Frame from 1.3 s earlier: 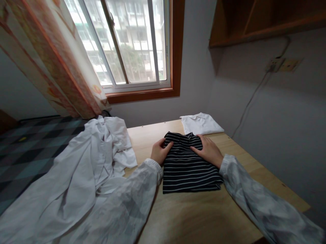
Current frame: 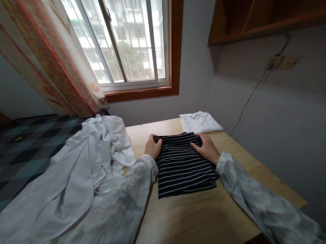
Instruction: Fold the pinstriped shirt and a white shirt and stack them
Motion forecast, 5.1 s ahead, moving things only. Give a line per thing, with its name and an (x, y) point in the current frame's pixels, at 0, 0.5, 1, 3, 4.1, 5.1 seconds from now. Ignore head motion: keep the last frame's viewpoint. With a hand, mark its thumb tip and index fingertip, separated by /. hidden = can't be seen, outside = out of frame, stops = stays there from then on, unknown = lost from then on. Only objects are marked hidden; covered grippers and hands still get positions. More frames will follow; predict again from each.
black pinstriped shirt: (184, 165) (183, 166) (183, 164) (166, 157) stops
left hand: (161, 140)/(159, 138) (183, 161)/(184, 147) (186, 181)/(186, 154) unknown
right hand: (191, 143)/(193, 136) (187, 152)/(182, 139) (187, 152)/(183, 141) (176, 134)/(178, 135) (182, 134)/(183, 135) (178, 135)/(175, 129)

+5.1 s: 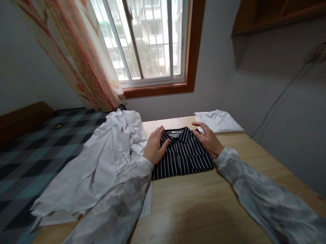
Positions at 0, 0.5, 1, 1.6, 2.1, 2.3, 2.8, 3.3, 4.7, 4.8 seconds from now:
black pinstriped shirt: (181, 153) (180, 154) (179, 153) (179, 154) (196, 131) (209, 114) (213, 120) (217, 119) (220, 119) (220, 119)
left hand: (168, 141)/(166, 129) (175, 153)/(172, 139) (163, 142)/(153, 137) (165, 143)/(161, 142) (181, 119)/(178, 117) (193, 103)/(189, 102) (201, 120)/(196, 123) (204, 123)/(197, 118) (160, 156)/(158, 146) (139, 146)/(133, 137)
right hand: (194, 132)/(191, 126) (186, 149)/(184, 136) (194, 141)/(196, 133) (191, 141)/(191, 132) (210, 122)/(211, 111) (222, 103)/(225, 93) (224, 119)/(227, 119) (232, 119)/(236, 114) (197, 153)/(193, 143) (197, 152)/(194, 142)

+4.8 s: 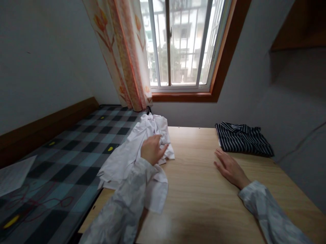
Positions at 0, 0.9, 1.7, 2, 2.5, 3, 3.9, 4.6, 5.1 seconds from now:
crumpled white shirt: (159, 134) (158, 139) (178, 147) (172, 151) (188, 151) (189, 154) (191, 158) (195, 155) (199, 157)
left hand: (168, 146)/(163, 138) (154, 135)/(153, 137) (196, 147)/(194, 142) (163, 134)/(155, 127) (163, 142)/(157, 142) (180, 144)/(179, 136) (178, 139)/(175, 135) (179, 134)/(180, 129) (189, 137)/(189, 132)
right hand: (216, 162)/(213, 152) (215, 161)/(212, 154) (214, 157)/(212, 150) (195, 149)/(197, 146) (237, 140)/(236, 141) (212, 141)/(214, 137) (215, 149)/(213, 145) (217, 139)/(218, 140) (210, 145)/(212, 143)

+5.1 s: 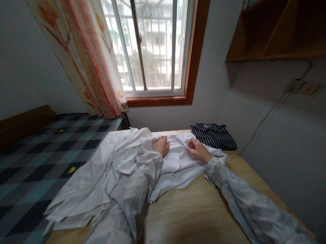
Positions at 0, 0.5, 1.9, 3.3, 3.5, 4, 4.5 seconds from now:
left hand: (168, 143)/(168, 138) (167, 143)/(166, 142) (170, 142)/(168, 144) (176, 144)/(174, 146) (176, 145)/(174, 146) (175, 144)/(174, 144) (175, 143)/(174, 143)
right hand: (188, 148)/(189, 146) (185, 138)/(189, 140) (180, 144)/(179, 144) (176, 143)/(176, 141) (176, 144)/(176, 143) stops

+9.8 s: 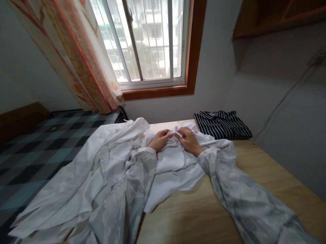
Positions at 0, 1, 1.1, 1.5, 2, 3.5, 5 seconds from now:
left hand: (176, 134)/(174, 137) (176, 138)/(175, 138) (176, 138)/(175, 138) (175, 132)/(173, 136) (164, 125)/(165, 126) (176, 136)/(175, 137) (177, 136)/(175, 137)

